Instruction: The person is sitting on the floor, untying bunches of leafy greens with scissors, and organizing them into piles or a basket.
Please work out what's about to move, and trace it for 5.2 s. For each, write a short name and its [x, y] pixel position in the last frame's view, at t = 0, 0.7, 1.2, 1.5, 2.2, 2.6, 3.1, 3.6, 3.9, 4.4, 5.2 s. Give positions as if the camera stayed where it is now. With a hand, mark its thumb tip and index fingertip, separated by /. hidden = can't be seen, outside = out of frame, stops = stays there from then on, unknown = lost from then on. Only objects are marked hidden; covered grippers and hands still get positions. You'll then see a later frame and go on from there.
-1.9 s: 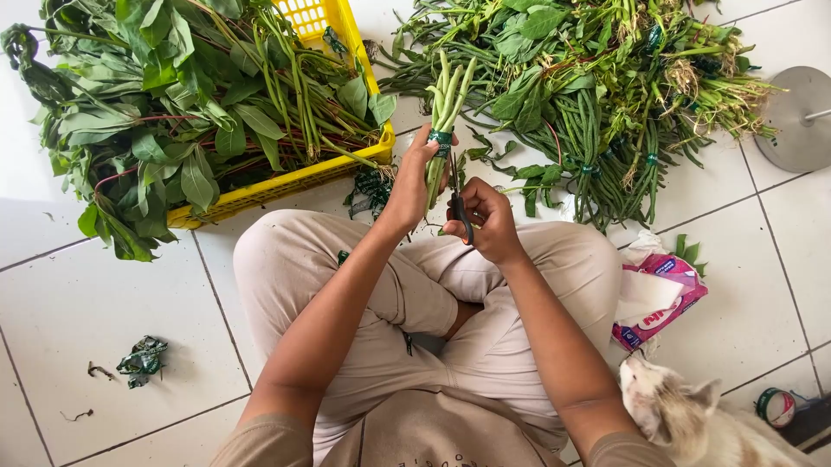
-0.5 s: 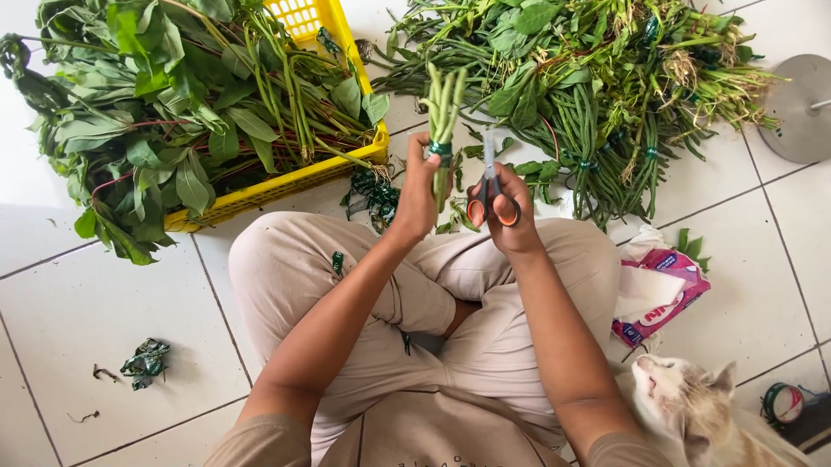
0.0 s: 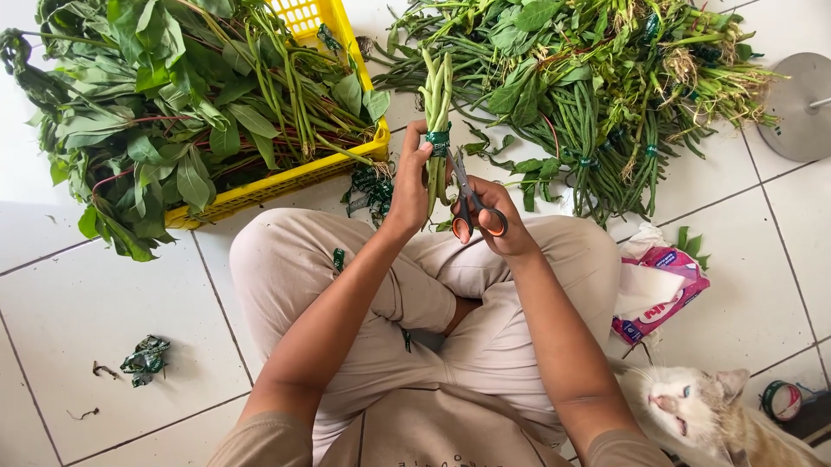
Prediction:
bunch of pale green beans: [436, 137] [440, 137] [460, 153] [440, 136] [435, 134] [436, 134] [438, 133] [440, 139] [438, 136] [441, 138] [417, 123]
black and orange scissors: [469, 200] [471, 197] [478, 186] [469, 191] [460, 197] [466, 195] [462, 197] [477, 187] [462, 196] [460, 197] [465, 183]
left hand: [424, 144]/[443, 126] [431, 148]/[446, 124] [452, 159]/[467, 142] [430, 143]/[450, 128] [417, 134]/[451, 125] [416, 136]/[454, 130] [426, 135]/[454, 132] [418, 137]/[454, 134] [419, 136]/[452, 125] [422, 139]/[455, 130] [438, 149]/[423, 102]
right hand: [484, 216]/[456, 208] [482, 217]/[460, 207] [486, 200]/[466, 191] [473, 208]/[459, 199] [459, 221]/[463, 207] [467, 218]/[469, 206] [458, 215]/[460, 204] [479, 205]/[472, 197] [465, 217]/[465, 208] [457, 217]/[459, 205] [446, 201]/[467, 159]

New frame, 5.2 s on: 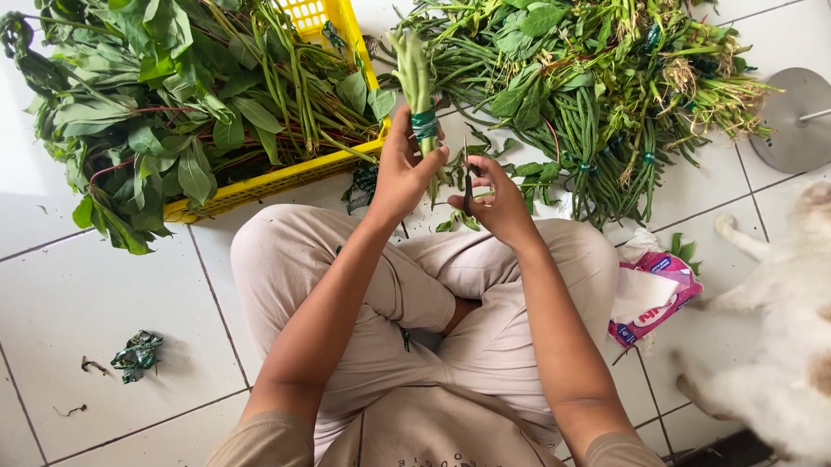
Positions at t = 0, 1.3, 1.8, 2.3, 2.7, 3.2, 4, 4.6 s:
bunch of pale green beans: [423, 125] [430, 136] [439, 139] [437, 138] [448, 138] [413, 128] [443, 140] [446, 139]
left hand: [443, 151]/[429, 104] [449, 161]/[428, 113] [459, 153]/[446, 115] [452, 162]/[434, 114] [463, 159]/[458, 127] [417, 138]/[431, 112] [459, 148]/[450, 112] [441, 141]/[458, 115]
right hand: [448, 203]/[470, 162] [445, 137]/[446, 137] [488, 128]/[478, 136] [441, 143]/[447, 136] [469, 130]/[466, 141] [510, 123]/[497, 134] [463, 137]/[460, 141] [485, 129]/[471, 135]

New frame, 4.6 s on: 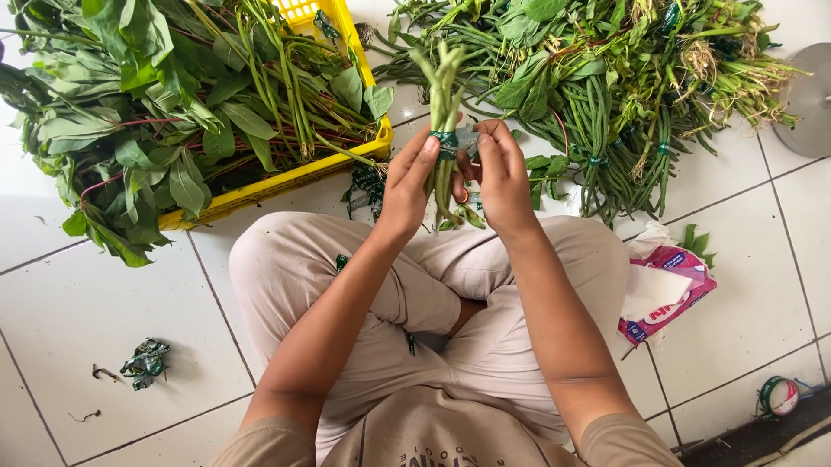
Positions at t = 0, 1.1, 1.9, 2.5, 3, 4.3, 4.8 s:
bunch of pale green beans: [444, 143] [432, 150] [441, 136] [425, 123] [449, 142] [448, 143] [430, 133]
black and orange scissors: [461, 195] [461, 195] [461, 195] [461, 195] [461, 195] [461, 195] [449, 180]
strip of green binding tape: [466, 140] [465, 138] [479, 129] [512, 140] [504, 159] [491, 168] hidden
left hand: [439, 145]/[456, 116] [450, 154]/[441, 116] [456, 148]/[446, 115] [409, 127]/[440, 109] [431, 162]/[448, 129] [440, 154]/[450, 118] [439, 157]/[418, 112]
right hand: [485, 131]/[471, 138] [465, 141]/[458, 143] [503, 124]/[494, 123] [535, 117]/[543, 107] [459, 151]/[471, 137] [451, 158]/[467, 161] [444, 200]/[464, 190]

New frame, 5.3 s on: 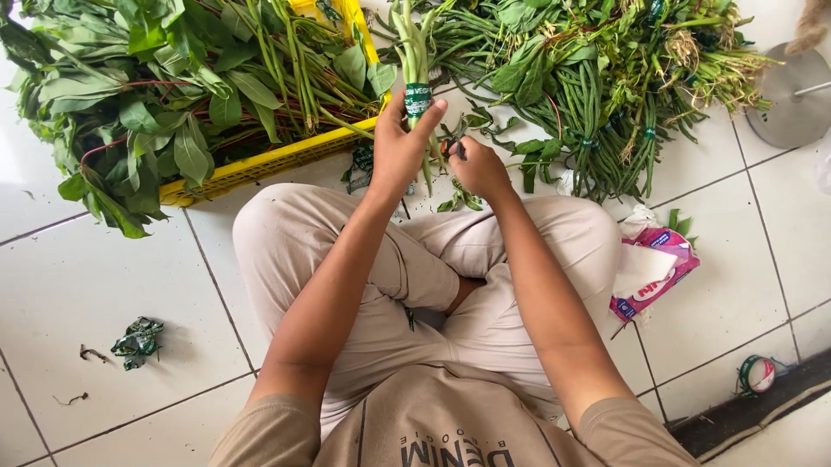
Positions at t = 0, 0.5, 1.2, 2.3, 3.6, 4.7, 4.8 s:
bunch of pale green beans: [418, 99] [422, 99] [404, 97] [412, 90] [404, 89] [422, 85] [422, 84]
black and orange scissors: [454, 144] [474, 138] [452, 130] [462, 148] [427, 159] [439, 156] [440, 156]
left hand: [438, 106]/[427, 93] [466, 114]/[438, 94] [436, 112]/[423, 101] [406, 95]/[424, 82] [394, 90]/[415, 84] [405, 89]/[435, 76] [405, 91]/[432, 79]
right hand: [454, 158]/[452, 157] [473, 157]/[459, 140] [511, 112]/[452, 126] [450, 175]/[459, 147] [418, 176]/[426, 161] [438, 176]/[429, 157] [442, 172]/[429, 158]

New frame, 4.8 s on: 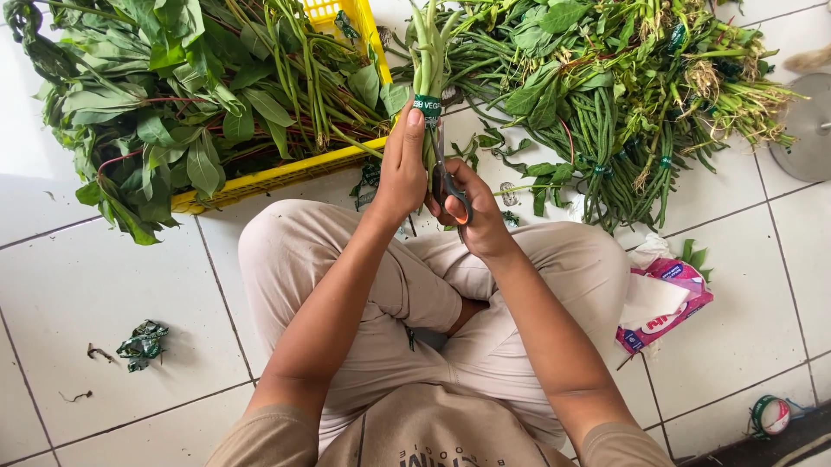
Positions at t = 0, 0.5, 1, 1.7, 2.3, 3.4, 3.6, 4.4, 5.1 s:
bunch of pale green beans: [427, 108] [422, 104] [430, 106] [425, 116] [470, 141] [427, 116] [450, 127] [447, 125] [454, 130]
black and orange scissors: [443, 179] [448, 165] [451, 171] [445, 182] [523, 124] [448, 178] [451, 180] [472, 155] [456, 212]
left hand: [410, 114]/[438, 102] [408, 104]/[431, 120] [406, 103]/[446, 121] [401, 115]/[447, 107] [453, 150]/[477, 130] [411, 126]/[432, 104] [431, 131]/[447, 115] [441, 139]/[460, 124] [447, 141]/[460, 122]
right hand: [444, 196]/[432, 179] [434, 191]/[452, 167] [479, 183]/[447, 186] [425, 215]/[439, 181] [508, 146]/[493, 140] [425, 205]/[448, 180] [435, 197]/[456, 172] [471, 173]/[479, 156] [478, 160]/[484, 131]

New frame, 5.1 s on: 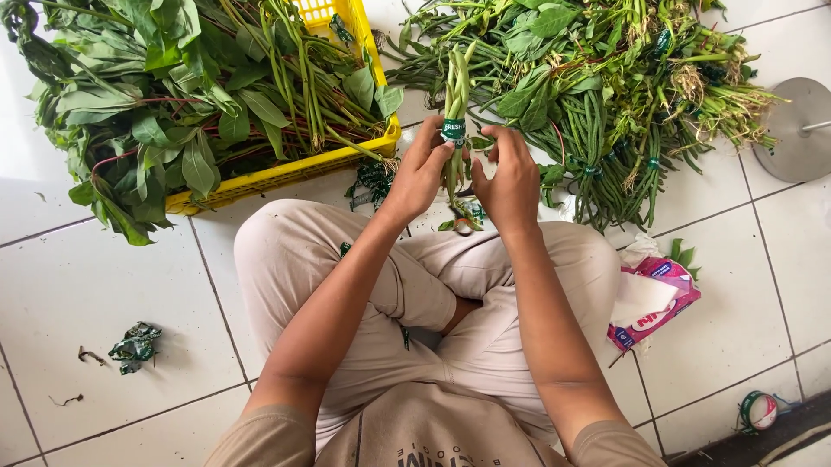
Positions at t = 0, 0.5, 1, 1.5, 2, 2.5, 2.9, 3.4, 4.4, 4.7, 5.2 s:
bunch of pale green beans: [453, 131] [462, 137] [463, 140] [468, 142] [477, 141] [466, 137] [465, 137] [460, 146] [465, 160] [464, 156] [459, 157]
left hand: [446, 142]/[459, 124] [465, 153]/[463, 117] [464, 143]/[465, 131] [475, 149]/[478, 133] [482, 150]/[487, 139] [468, 146]/[472, 120] [468, 145]/[460, 120] [465, 143]/[463, 130] [467, 139]/[473, 150] [464, 133]/[473, 149] [454, 134]/[469, 132]
right hand: [477, 162]/[483, 133] [475, 146]/[484, 133] [470, 151]/[475, 149] [470, 154]/[475, 155] [491, 152]/[489, 157] [474, 148]/[489, 129] [483, 150]/[477, 145] [471, 156]/[476, 148] [480, 157]/[480, 164] [480, 163]/[476, 174] [458, 163]/[470, 174]

